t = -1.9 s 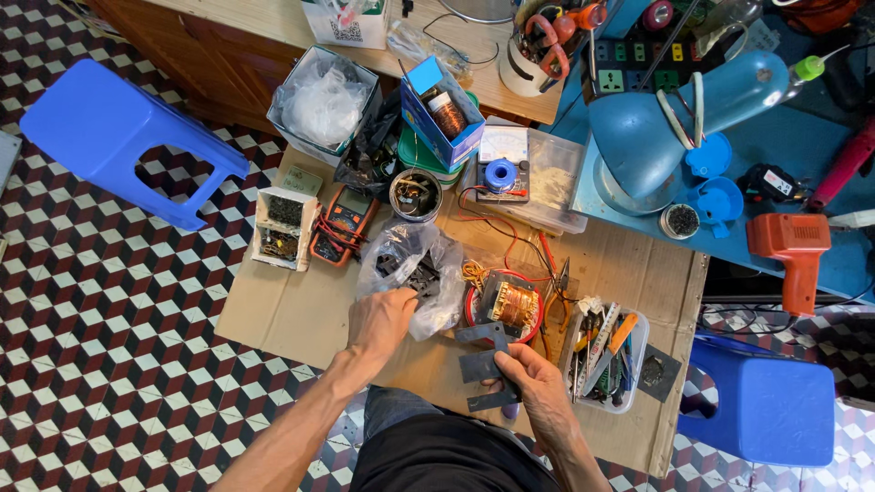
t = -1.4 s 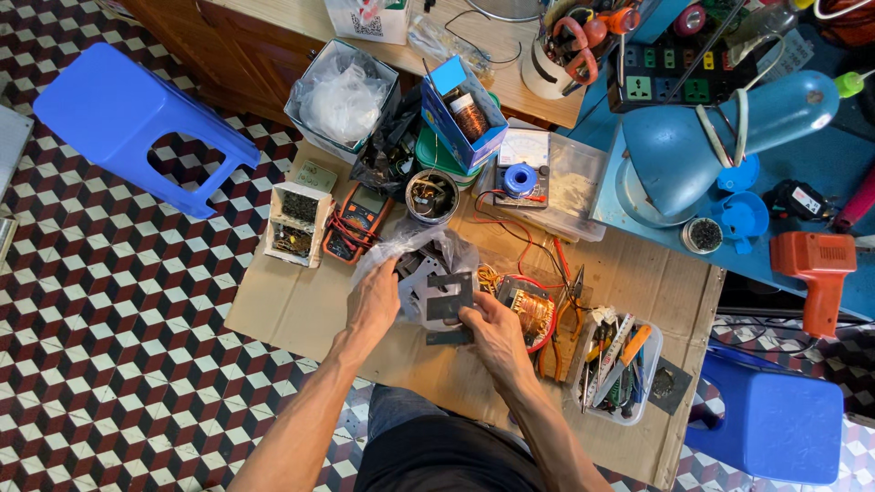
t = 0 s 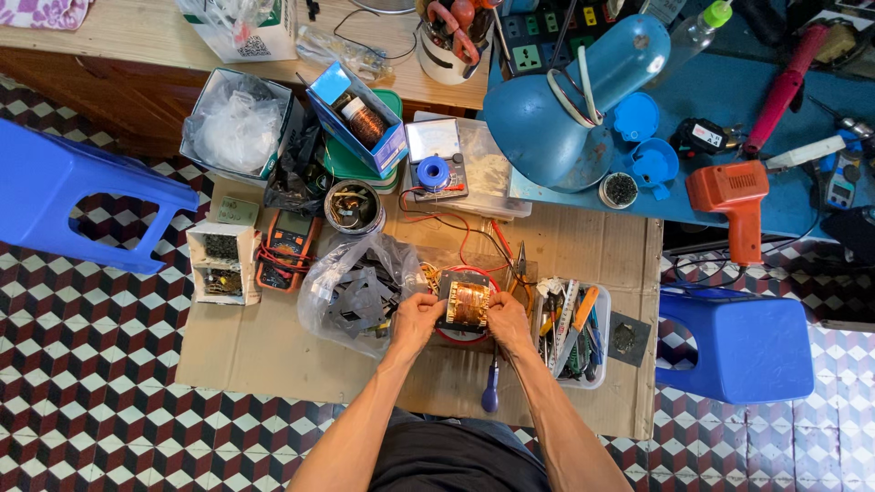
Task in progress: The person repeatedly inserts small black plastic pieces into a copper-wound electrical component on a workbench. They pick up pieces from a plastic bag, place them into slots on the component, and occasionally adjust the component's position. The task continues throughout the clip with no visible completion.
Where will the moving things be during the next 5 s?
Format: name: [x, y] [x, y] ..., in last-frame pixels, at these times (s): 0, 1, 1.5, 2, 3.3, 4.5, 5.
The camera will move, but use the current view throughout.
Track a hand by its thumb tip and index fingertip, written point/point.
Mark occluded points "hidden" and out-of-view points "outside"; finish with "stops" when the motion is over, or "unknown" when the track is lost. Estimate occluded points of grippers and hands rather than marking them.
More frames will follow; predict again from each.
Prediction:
dark E-shaped plate: hidden [445, 300] [422, 296] [357, 294] hidden hidden hidden
dark E-shaped plate: hidden [525, 323] [506, 379] [408, 350] [353, 299] [353, 299] hidden
dark E-shaped plate: hidden hidden hidden hidden hidden [435, 295] [358, 297]
dark E-shaped plate: hidden hidden hidden hidden hidden [534, 375] [488, 383]
left hand: [452, 293]/[441, 294] [444, 290]/[443, 288] [408, 290]/[410, 290] [335, 295]/[330, 285] [456, 293]/[445, 298] [441, 291]/[437, 296] [350, 293]/[356, 296]
right hand: [491, 300]/[485, 299] [536, 315]/[533, 313] [524, 374]/[518, 377] [421, 338]/[416, 344] [483, 300]/[479, 303] [546, 373]/[542, 378] [502, 376]/[496, 379]

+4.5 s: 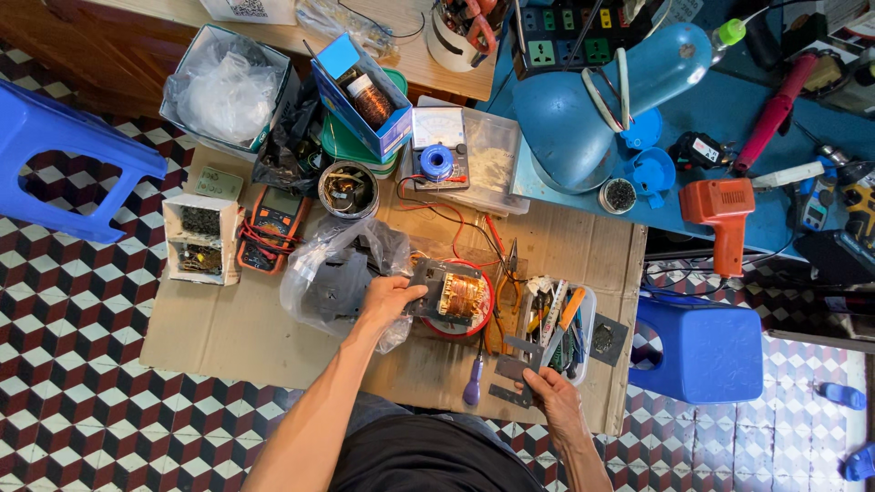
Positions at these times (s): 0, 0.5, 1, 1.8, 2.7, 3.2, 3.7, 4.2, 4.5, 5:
dark E-shaped plate: [425, 288] [347, 286] hidden hidden hidden hidden hidden hidden hidden hidden
dark E-shaped plate: [517, 372] [474, 379] [334, 285] [334, 285] [334, 285] [334, 285] hidden hidden hidden hidden
dark E-shaped plate: hidden hidden hidden hidden [437, 299] [422, 291] [344, 277] hidden hidden hidden
dark E-shaped plate: hidden hidden hidden hidden [508, 316] [506, 369] [400, 342] [334, 285] stops
left hand: [432, 284]/[427, 290] [340, 281]/[345, 284] [316, 323]/[304, 307] [449, 287]/[438, 292] [454, 288]/[438, 290] [419, 283]/[418, 289] [326, 283]/[312, 271] [399, 307]/[399, 298] [449, 287]/[435, 281] [452, 297]/[436, 296]
right hand: [527, 371]/[522, 375] [487, 373]/[480, 375] [370, 312]/[364, 314] [472, 294]/[470, 293] [514, 311]/[513, 312] [518, 367]/[513, 368] [422, 332]/[416, 335] [441, 345]/[433, 345] [480, 304]/[477, 304] [476, 300]/[472, 300]

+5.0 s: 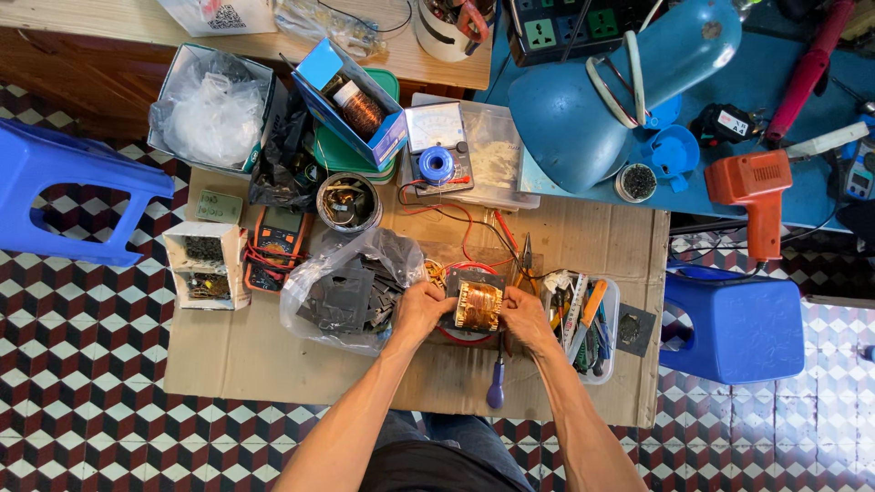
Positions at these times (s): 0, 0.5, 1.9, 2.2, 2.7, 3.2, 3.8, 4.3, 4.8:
copper-wound transformer: [477, 306] [477, 305] [471, 292] [471, 292] [486, 304] [473, 317] [468, 328] stops
dark E-shaped plate: hidden [518, 307] [534, 351] [357, 304] [348, 302] stops
left hand: [465, 296]/[447, 296] [462, 294]/[451, 298] [414, 310]/[413, 301] [313, 331]/[307, 311] [467, 297]/[453, 292] [458, 307]/[453, 304] [456, 316]/[443, 317] [454, 318]/[445, 321] [431, 315]/[429, 323]
right hand: [490, 297]/[486, 296] [526, 300]/[527, 309] [530, 338]/[522, 330] [368, 302]/[364, 289] [522, 325]/[514, 322] [495, 317]/[491, 319] [492, 329]/[488, 329] stops

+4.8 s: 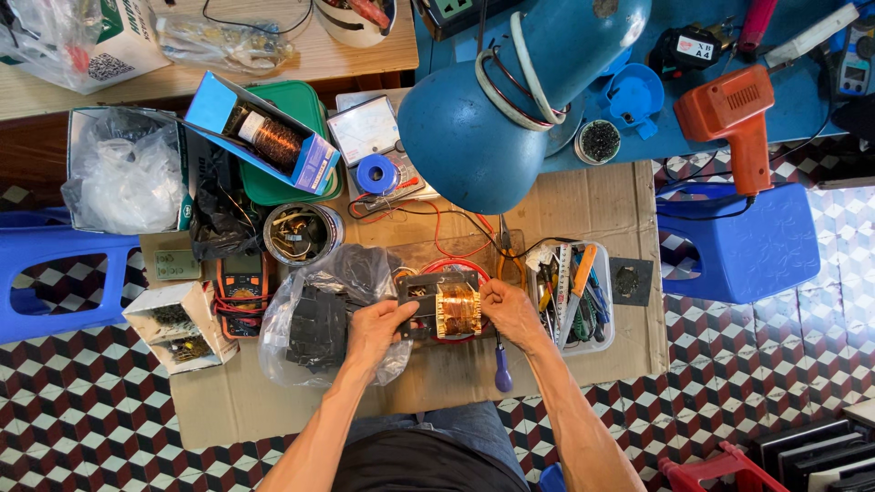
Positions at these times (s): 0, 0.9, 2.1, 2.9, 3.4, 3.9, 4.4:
dark E-shaped plate: [420, 306] [322, 313] hidden hidden hidden hidden hidden
dark E-shaped plate: hidden [513, 292] [509, 364] [315, 320] stops
dark E-shaped plate: hidden hidden hidden hidden hidden [489, 297] [533, 324]
left hand: [414, 306]/[415, 314] [347, 327]/[336, 310] [370, 317]/[370, 318] [411, 317]/[404, 302] [446, 296]/[425, 297] [442, 296]/[432, 301] [430, 299]/[424, 300]
right hand: [480, 302]/[481, 303] [525, 291]/[521, 288] [527, 355]/[519, 356] [502, 330]/[495, 330] [484, 297]/[479, 293] [494, 294]/[493, 295] [552, 323]/[546, 327]

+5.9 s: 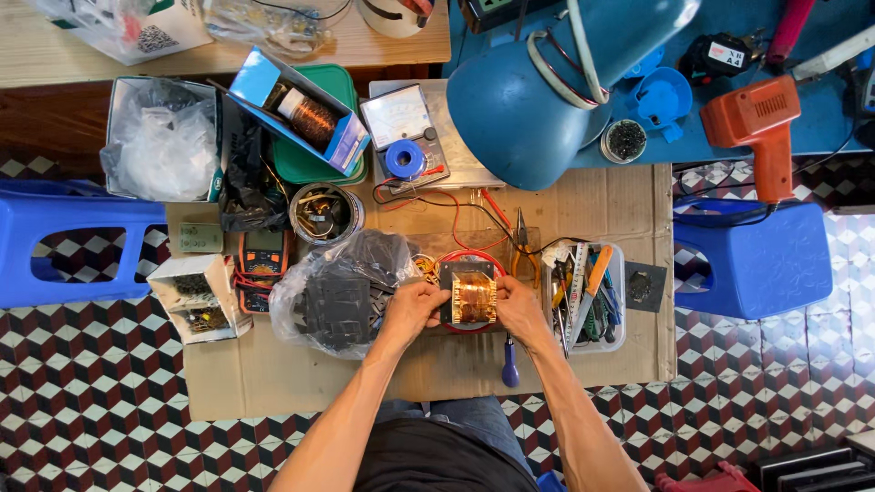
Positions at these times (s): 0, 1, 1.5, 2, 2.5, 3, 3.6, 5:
dark E-shaped plate: hidden hidden hidden [445, 296] [369, 302] [342, 299] hidden hidden
dark E-shaped plate: hidden hidden hidden hidden [524, 293] [402, 349] [338, 305] [338, 305]
left hand: [451, 290]/[448, 297] [450, 293]/[446, 301] [451, 293]/[447, 298] [449, 294]/[443, 298] [354, 307]/[353, 308] [313, 303]/[303, 286] [461, 292]/[439, 292] [455, 294]/[451, 296]
right hand: [496, 292]/[490, 289] [478, 294]/[484, 288] [495, 294]/[491, 295] [494, 295]/[491, 297] [538, 297]/[537, 298] [426, 342]/[421, 349] [507, 304]/[506, 300] [540, 329]/[541, 334]

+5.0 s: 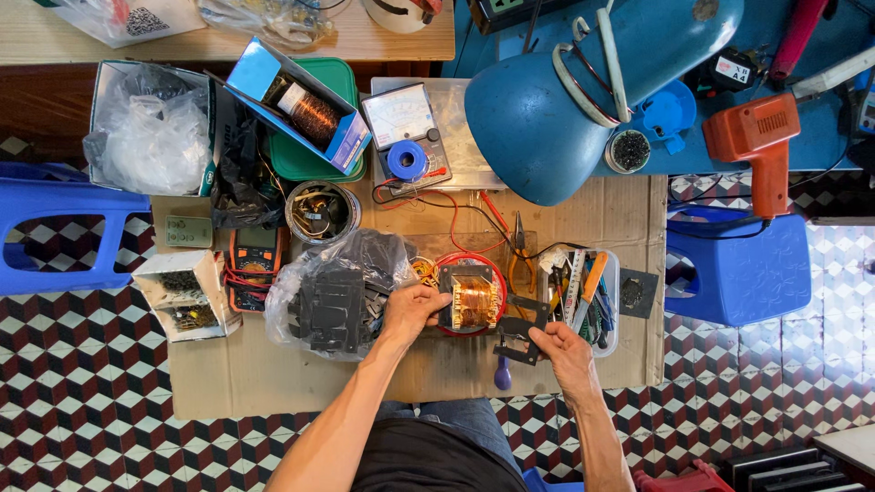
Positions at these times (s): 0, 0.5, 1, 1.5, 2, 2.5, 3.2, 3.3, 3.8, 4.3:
dark E-shaped plate: [521, 329] [525, 350] [505, 370] [323, 312] [323, 312] [323, 312] hidden hidden hidden hidden
dark E-shaped plate: hidden hidden hidden hidden [450, 291] [447, 290] [348, 302] [342, 308] [331, 316] [331, 316]
dark E-shaped plate: hidden hidden hidden hidden hidden hidden hidden hidden [494, 299] [518, 297]
left hand: [450, 296]/[446, 297] [444, 292]/[439, 296] [447, 286]/[441, 290] [451, 284]/[434, 290] [447, 286]/[441, 292] [440, 286]/[435, 290] [324, 307]/[320, 307] [315, 308]/[305, 300] [450, 298]/[437, 297] [445, 295]/[434, 301]
right hand: [534, 332]/[534, 337] [539, 350]/[537, 350] [523, 363]/[523, 368] [367, 342]/[362, 349] [453, 332]/[496, 296] [465, 329]/[473, 275] [514, 297]/[523, 285] [504, 292]/[503, 288] [488, 296]/[484, 293] [522, 298]/[523, 300]

